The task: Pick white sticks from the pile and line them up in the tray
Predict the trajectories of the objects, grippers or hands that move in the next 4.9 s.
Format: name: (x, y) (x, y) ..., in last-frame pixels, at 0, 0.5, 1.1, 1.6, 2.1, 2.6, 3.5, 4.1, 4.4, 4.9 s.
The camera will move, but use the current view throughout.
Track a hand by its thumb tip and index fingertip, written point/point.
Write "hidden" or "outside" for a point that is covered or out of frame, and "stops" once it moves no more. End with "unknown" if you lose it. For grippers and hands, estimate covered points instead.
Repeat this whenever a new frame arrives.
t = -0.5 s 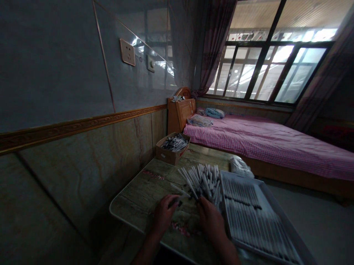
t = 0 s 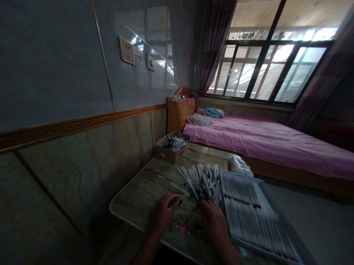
white pen-like stick: (175, 199) hidden hidden (176, 194) (182, 196) (183, 199) (184, 201) (188, 205) (187, 197) (176, 200)
left hand: (177, 201)/(180, 197) (179, 206)/(185, 202) (169, 192)/(171, 190) (172, 195)/(174, 192) (178, 203)/(183, 197) (179, 205)/(184, 199) (179, 208)/(186, 202) (182, 212)/(189, 208) (175, 195)/(170, 185) (177, 195)/(177, 197)
right hand: (203, 209)/(197, 209) (205, 205)/(200, 205) (188, 203)/(182, 199) (184, 202)/(181, 202) (193, 195)/(191, 193) (193, 198)/(191, 195) (193, 201)/(192, 203) (196, 205)/(196, 215) (197, 204)/(194, 207) (191, 209)/(188, 212)

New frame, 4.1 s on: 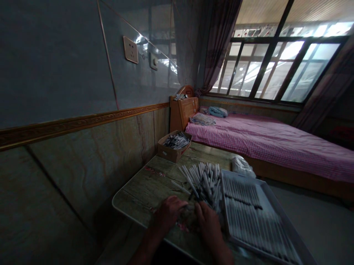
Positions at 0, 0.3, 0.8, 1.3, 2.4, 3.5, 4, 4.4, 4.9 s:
white pen-like stick: (188, 203) (187, 195) (176, 198) (176, 199) (177, 201) (199, 193) (200, 193) (198, 192) (183, 196)
left hand: (182, 209)/(189, 206) (175, 192)/(171, 183) (177, 193)/(178, 195) (178, 196)/(178, 197) (179, 196)/(179, 198) (201, 207)/(206, 207) (204, 201)/(206, 199) unknown
right hand: (196, 203)/(195, 213) (197, 202)/(194, 205) (191, 207)/(188, 210) (190, 208)/(188, 214) (188, 208)/(187, 217) (207, 206)/(200, 201) (206, 205)/(198, 205) (206, 206)/(199, 204) (192, 208)/(186, 204)

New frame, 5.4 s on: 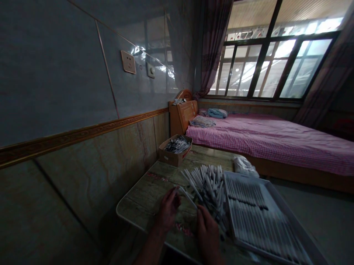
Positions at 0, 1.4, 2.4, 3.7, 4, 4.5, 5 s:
white pen-like stick: (189, 198) (183, 205) (270, 193) hidden hidden hidden hidden
white pen-like stick: (184, 191) (184, 191) (184, 191) (184, 191) (184, 191) (185, 192) (177, 189)
left hand: (177, 192)/(177, 189) (175, 192)/(176, 196) (186, 200)/(184, 198) (185, 204)/(186, 201) (185, 205)/(187, 201) (180, 192)/(184, 190) (179, 190)/(177, 187)
right hand: (198, 211)/(194, 208) (196, 213)/(189, 212) (276, 200)/(274, 204) (215, 212)/(212, 219) (211, 209)/(207, 212) (196, 212)/(193, 211) (196, 218)/(190, 211)

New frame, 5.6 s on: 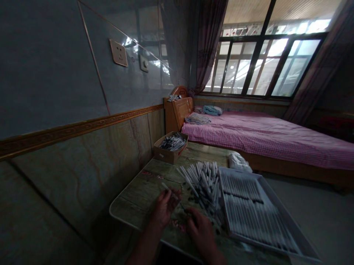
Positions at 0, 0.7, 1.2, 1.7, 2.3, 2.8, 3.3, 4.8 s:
white pen-like stick: (170, 191) (174, 192) (177, 193) (176, 194) (181, 196) (181, 196) (180, 196) (177, 200)
left hand: (173, 191)/(171, 191) (184, 200)/(183, 200) (174, 193)/(173, 192) (176, 196)/(173, 195) (179, 197)/(176, 195) (179, 197)/(176, 196) (178, 197)/(177, 196) (182, 200)/(179, 200)
right hand: (190, 219)/(183, 212) (191, 187)/(188, 179) (193, 200)/(187, 200) (193, 198)/(190, 198) (192, 200)/(189, 199) (192, 199)/(190, 199) (189, 200)/(188, 198) (189, 205)/(185, 205)

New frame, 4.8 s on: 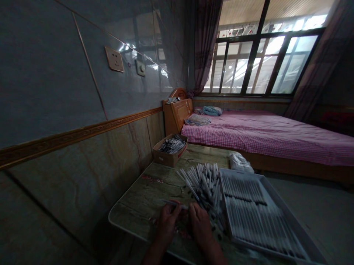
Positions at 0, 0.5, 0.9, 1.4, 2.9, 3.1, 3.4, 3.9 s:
white pen-like stick: (177, 205) (177, 204) (176, 204) (176, 203) (200, 192) stops
left hand: (181, 204)/(179, 204) (181, 204)/(179, 204) (181, 204)/(179, 204) (181, 204)/(179, 204) (201, 200)/(205, 200) (201, 201)/(205, 200) unknown
right hand: (190, 210)/(186, 210) (189, 204)/(187, 213) (188, 204)/(187, 217) (190, 203)/(187, 215) (209, 198)/(204, 205) (208, 198)/(203, 204) (207, 198)/(201, 201) (207, 198)/(202, 206)

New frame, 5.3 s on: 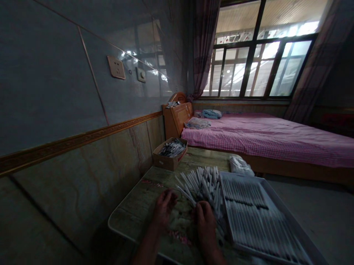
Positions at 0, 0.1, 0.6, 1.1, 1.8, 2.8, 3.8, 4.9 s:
white pen-like stick: (186, 195) (185, 197) (181, 200) (180, 201) (179, 201) (176, 203) (250, 189) hidden
left hand: (173, 192)/(171, 191) (171, 193)/(169, 192) (169, 195)/(167, 193) (167, 193)/(166, 191) (169, 195)/(167, 192) (169, 194)/(168, 190) (174, 197)/(171, 190) (181, 205)/(182, 203)
right hand: (198, 204)/(196, 208) (196, 204)/(195, 209) (193, 208)/(193, 213) (192, 209)/(192, 214) (190, 209)/(188, 209) (188, 214)/(185, 219) (253, 194)/(251, 200) (237, 195)/(232, 193)

